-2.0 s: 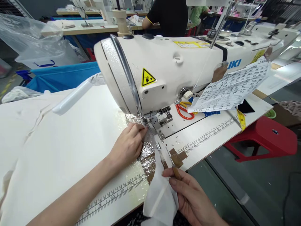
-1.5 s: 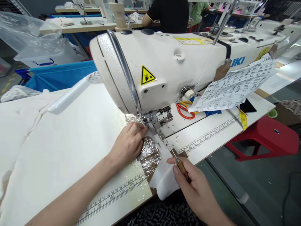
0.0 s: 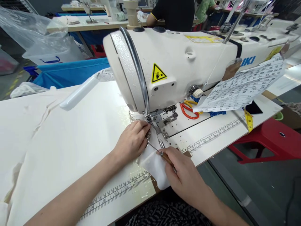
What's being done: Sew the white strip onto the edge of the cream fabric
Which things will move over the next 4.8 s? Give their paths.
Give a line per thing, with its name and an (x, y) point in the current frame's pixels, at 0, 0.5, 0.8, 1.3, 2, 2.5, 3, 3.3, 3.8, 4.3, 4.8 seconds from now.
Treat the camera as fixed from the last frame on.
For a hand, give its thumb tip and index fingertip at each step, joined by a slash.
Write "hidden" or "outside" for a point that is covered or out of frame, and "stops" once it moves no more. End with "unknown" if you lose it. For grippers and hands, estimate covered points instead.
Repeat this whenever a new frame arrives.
wooden-handled awl: (164, 156) (148, 178) (174, 178) (166, 139) (163, 138) (162, 138) (162, 137) hidden hidden hidden (182, 184)
cream fabric piece: (154, 160) (148, 155) (155, 155) (152, 143) (151, 142) (150, 143) (151, 142) (152, 142) (150, 142) (151, 143) (161, 167)
left hand: (145, 134)/(152, 126) (150, 129)/(151, 130) (150, 126)/(151, 127) (148, 123)/(149, 125) (147, 123)/(148, 125) (147, 125)/(148, 126) (145, 124)/(148, 125) (143, 127)/(148, 123) (142, 125)/(144, 124) (144, 125)/(151, 127) (151, 137)/(155, 129)
right hand: (169, 161)/(156, 155) (160, 180)/(152, 192) (176, 180)/(174, 192) (168, 142)/(163, 136) (164, 141)/(160, 135) (164, 140)/(159, 134) (164, 140)/(159, 134) (164, 140)/(159, 134) (164, 141)/(159, 134) (164, 141)/(160, 133) (190, 188)/(176, 181)

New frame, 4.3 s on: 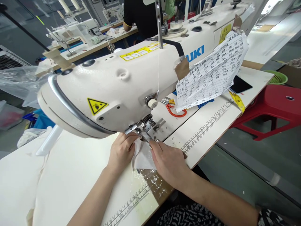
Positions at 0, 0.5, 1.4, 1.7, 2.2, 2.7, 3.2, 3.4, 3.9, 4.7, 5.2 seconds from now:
wooden-handled awl: hidden (180, 191) (173, 177) (169, 171) (161, 165) (154, 157) (157, 162) (161, 163) (180, 158) (180, 158) (161, 168)
cream fabric piece: (143, 156) (155, 180) (156, 175) (155, 169) (152, 162) (147, 157) (147, 155) (147, 154) (146, 154) (132, 144) (121, 135)
left hand: (132, 140)/(139, 139) (141, 150)/(145, 140) (145, 154)/(145, 139) (146, 158)/(145, 141) (146, 160)/(147, 144) (140, 151)/(141, 138) (146, 157)/(146, 144) (147, 157)/(146, 143) (146, 159)/(147, 144) (146, 159)/(147, 144) (143, 151)/(142, 139)
right hand: (155, 149)/(150, 142) (188, 193)/(173, 190) (181, 179)/(168, 172) (176, 172)/(164, 166) (169, 167)/(159, 162) (159, 159)/(153, 155) (161, 165)/(153, 160) (166, 165)/(158, 161) (177, 158)/(171, 157) (175, 159)/(170, 157) (156, 167)/(148, 163)

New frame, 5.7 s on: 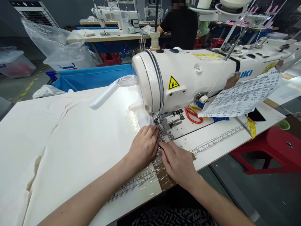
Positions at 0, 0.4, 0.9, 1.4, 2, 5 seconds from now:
wooden-handled awl: (165, 141) (164, 139) (164, 148) (165, 158) (161, 154) hidden
cream fabric piece: (142, 114) (142, 113) (134, 107) stops
cream fabric piece: hidden hidden hidden (24, 192) (32, 174) (169, 161)
left hand: (158, 138)/(159, 129) (155, 136)/(157, 127) (147, 142)/(152, 132) outside (61, 184)/(76, 175) (160, 141)/(158, 127)
right hand: (163, 149)/(159, 143) (165, 148)/(159, 138) (166, 159)/(160, 149) (165, 163)/(162, 151) (148, 160)/(142, 149) unknown

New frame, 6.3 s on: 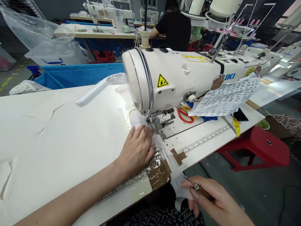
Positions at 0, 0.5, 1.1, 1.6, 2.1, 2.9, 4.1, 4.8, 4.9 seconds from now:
wooden-handled awl: (199, 189) (183, 175) (186, 185) (179, 181) (173, 172) (173, 195) (162, 134) stops
cream fabric piece: (175, 175) (165, 168) (165, 165) (159, 159) (156, 153) (155, 153) (153, 140) stops
left hand: (154, 143)/(153, 131) (143, 135)/(150, 128) (147, 137)/(150, 128) (149, 139)/(151, 128) (151, 141)/(153, 130) (147, 126)/(148, 128) (147, 125)/(148, 127) (146, 127)/(146, 125) (146, 125)/(146, 125)
right hand: (192, 190)/(180, 186) (176, 179)/(169, 177) (181, 182)/(172, 182) (173, 179)/(164, 179) (167, 172)/(160, 170) (172, 194)/(158, 179) (162, 142)/(156, 138) stops

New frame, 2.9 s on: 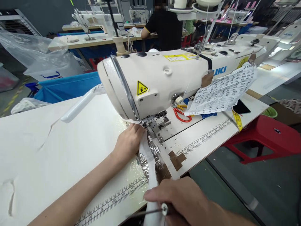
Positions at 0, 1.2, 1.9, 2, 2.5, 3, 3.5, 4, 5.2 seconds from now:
wooden-handled awl: (164, 209) (159, 137) (158, 137) (159, 137) (157, 141) (182, 198) (184, 202) (183, 178) (170, 161)
cream fabric piece: (150, 160) (150, 145) (149, 145) (149, 145) (149, 145) (169, 174) (170, 176) (171, 179) (160, 172)
left hand: (142, 131)/(144, 132) (142, 130)/(144, 131) (142, 131)/(142, 129) (141, 130)/(142, 129) (143, 133)/(146, 132) (144, 140)/(148, 133) (140, 144)/(149, 134) (139, 143)/(148, 133) (140, 138)/(149, 135)
right hand: (164, 207)/(148, 192) (159, 145)/(153, 141) (158, 144)/(154, 141) (158, 144)/(154, 142) (159, 147)/(155, 142) (187, 201)/(172, 197) (188, 200)/(174, 196) (177, 184)/(170, 182) (168, 163)/(160, 161)

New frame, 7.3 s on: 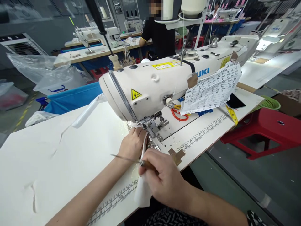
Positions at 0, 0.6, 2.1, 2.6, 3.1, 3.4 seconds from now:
wooden-handled awl: (145, 164) (162, 144) (160, 138) stops
cream fabric piece: (143, 173) (148, 149) (147, 146) (148, 148) (146, 147) (148, 149)
right hand: (151, 169)/(147, 178) (162, 147)/(160, 143) (158, 144)/(153, 140) stops

